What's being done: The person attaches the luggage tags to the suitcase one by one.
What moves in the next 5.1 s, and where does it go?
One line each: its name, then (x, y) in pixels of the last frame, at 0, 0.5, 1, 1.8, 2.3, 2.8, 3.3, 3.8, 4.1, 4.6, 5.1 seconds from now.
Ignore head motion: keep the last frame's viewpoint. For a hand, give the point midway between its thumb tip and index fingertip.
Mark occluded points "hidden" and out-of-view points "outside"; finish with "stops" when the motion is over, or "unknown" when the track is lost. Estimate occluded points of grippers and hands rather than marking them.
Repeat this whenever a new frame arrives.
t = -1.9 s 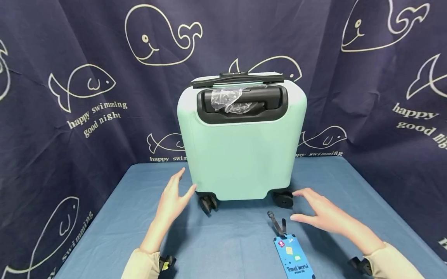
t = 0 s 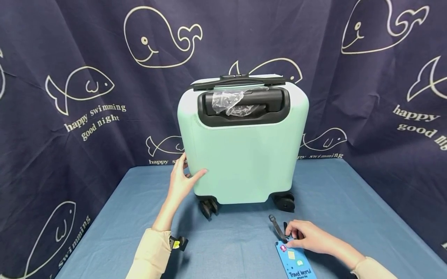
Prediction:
blue luggage tag with black strap: (295, 261) (295, 262) (296, 262) (296, 258) (296, 257) (298, 254) (301, 250) (307, 239) (311, 225) (312, 211) (310, 201)
right hand: (292, 241) (293, 241) (294, 241) (293, 237) (293, 234) (295, 232) (298, 226) (305, 218) (312, 206) (316, 194) (315, 182)

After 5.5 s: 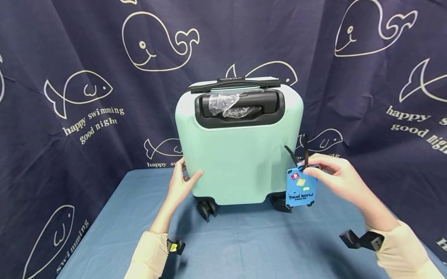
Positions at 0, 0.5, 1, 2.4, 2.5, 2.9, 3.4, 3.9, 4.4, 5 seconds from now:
blue luggage tag with black strap: (301, 187) (296, 174) (292, 165) (284, 136) (283, 135) (283, 128) (287, 118) (278, 113) (270, 112) (266, 108)
right hand: (309, 170) (305, 156) (301, 148) (291, 113) (291, 111) (289, 103) (289, 91) (277, 87) (267, 84) (260, 83)

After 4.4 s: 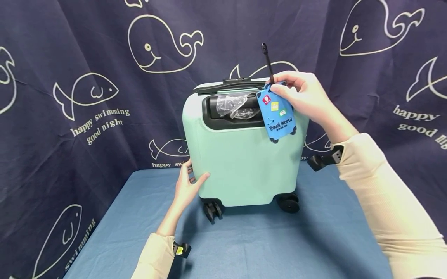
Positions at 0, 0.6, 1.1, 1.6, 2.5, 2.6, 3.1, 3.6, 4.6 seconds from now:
blue luggage tag with black strap: (277, 112) (273, 109) (268, 107) (268, 105) (263, 103) (264, 102) (257, 103) (261, 102) (256, 103)
left hand: (204, 166) (204, 166) (204, 166) (204, 165) (204, 166) (204, 166) (204, 165) (204, 165) (192, 152)
right hand: (275, 85) (267, 84) (262, 83) (259, 83) (255, 81) (254, 80) (256, 84) (257, 80) (257, 80)

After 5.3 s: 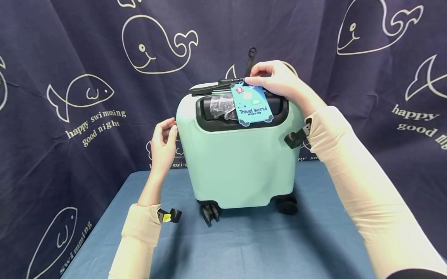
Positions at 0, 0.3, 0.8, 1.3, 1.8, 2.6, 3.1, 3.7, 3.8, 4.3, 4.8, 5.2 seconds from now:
left hand: (178, 122) (178, 113) (179, 100) (187, 82) (201, 72) (226, 66) (234, 74) (241, 78) (242, 77) (240, 78) (244, 77) (240, 77)

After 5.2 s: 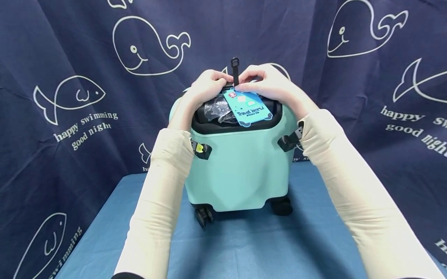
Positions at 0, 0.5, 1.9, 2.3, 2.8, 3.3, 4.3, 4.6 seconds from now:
blue luggage tag with black strap: (247, 106) (247, 107) (246, 106) (245, 103) (238, 104) (241, 103) stops
right hand: (242, 85) (242, 84) (243, 81) (244, 76) (242, 69) (241, 72) (238, 73) (237, 75)

